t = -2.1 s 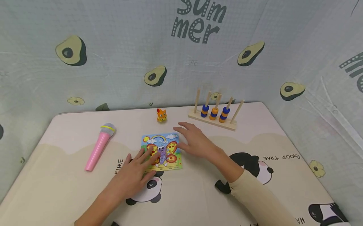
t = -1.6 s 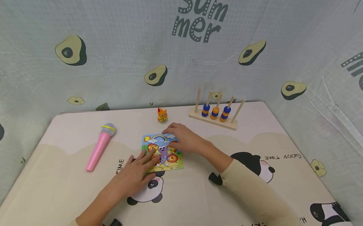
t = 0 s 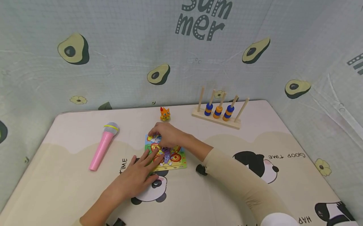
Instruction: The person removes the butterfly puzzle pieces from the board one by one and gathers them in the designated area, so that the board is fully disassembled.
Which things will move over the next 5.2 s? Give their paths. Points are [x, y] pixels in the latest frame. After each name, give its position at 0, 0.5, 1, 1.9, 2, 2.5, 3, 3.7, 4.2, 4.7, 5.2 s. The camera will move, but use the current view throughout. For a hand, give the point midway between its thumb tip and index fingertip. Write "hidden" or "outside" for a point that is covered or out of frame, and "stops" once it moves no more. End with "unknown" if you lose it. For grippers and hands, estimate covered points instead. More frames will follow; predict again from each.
sun puzzle piece: [153, 139] [152, 139] [153, 138] [164, 135] [167, 134] [182, 133] [189, 133] [190, 134] [190, 134] [188, 133] hidden
right hand: [150, 141] [150, 141] [149, 141] [161, 137] [164, 137] [180, 134] [188, 133] [188, 134] [188, 134] [180, 133] [167, 138]

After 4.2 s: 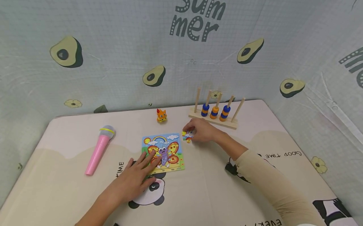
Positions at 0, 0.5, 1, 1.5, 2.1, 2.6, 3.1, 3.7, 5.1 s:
right hand: [185, 135] [176, 135] [163, 140] [155, 142] [155, 144] stops

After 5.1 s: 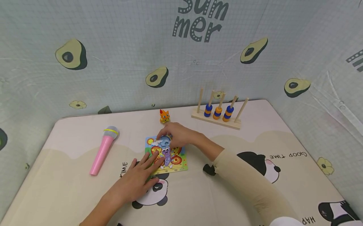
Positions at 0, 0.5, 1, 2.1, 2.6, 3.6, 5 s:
rainbow puzzle piece: [165, 139] [173, 138] [184, 135] [200, 133] [203, 134] [204, 134] [206, 132]
right hand: [161, 144] [169, 142] [180, 138] [198, 134] [202, 135] [203, 136] [179, 144]

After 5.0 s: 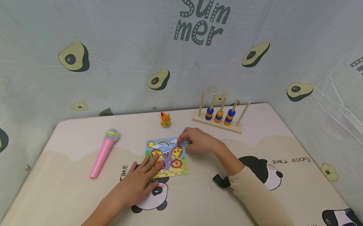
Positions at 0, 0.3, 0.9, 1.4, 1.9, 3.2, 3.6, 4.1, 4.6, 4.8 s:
cloud and wingtip puzzle piece: [176, 142] [176, 142] [177, 142] [177, 142] [176, 142] [182, 140] [189, 140] [196, 137] [204, 136] [207, 136]
right hand: [180, 147] [173, 146] [171, 148] [172, 149] [171, 146] [177, 141] [185, 139] [193, 136] [202, 135] [205, 134]

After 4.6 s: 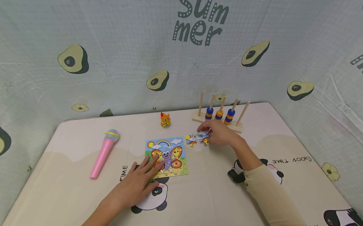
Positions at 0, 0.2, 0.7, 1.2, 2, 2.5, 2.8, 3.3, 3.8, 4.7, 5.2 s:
cloud and wingtip puzzle piece: [204, 136] [207, 136] [213, 136] [218, 135] stops
right hand: [202, 135] [205, 135] [212, 134] [216, 133] [216, 135] [216, 135] [216, 135] [212, 135] [196, 138] [164, 150] [153, 156]

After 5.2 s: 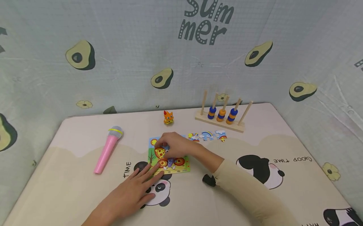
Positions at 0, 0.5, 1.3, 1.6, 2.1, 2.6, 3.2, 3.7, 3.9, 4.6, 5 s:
spotted wing and tree puzzle piece: [158, 153] [158, 153] [158, 152] [157, 152] [157, 152] [158, 152] [162, 150] [174, 150] [180, 149] [195, 148] [197, 150]
right hand: [156, 153] [155, 155] [155, 155] [154, 155] [154, 156] [153, 156] [157, 155] [170, 153] [176, 151] [191, 150] [194, 152]

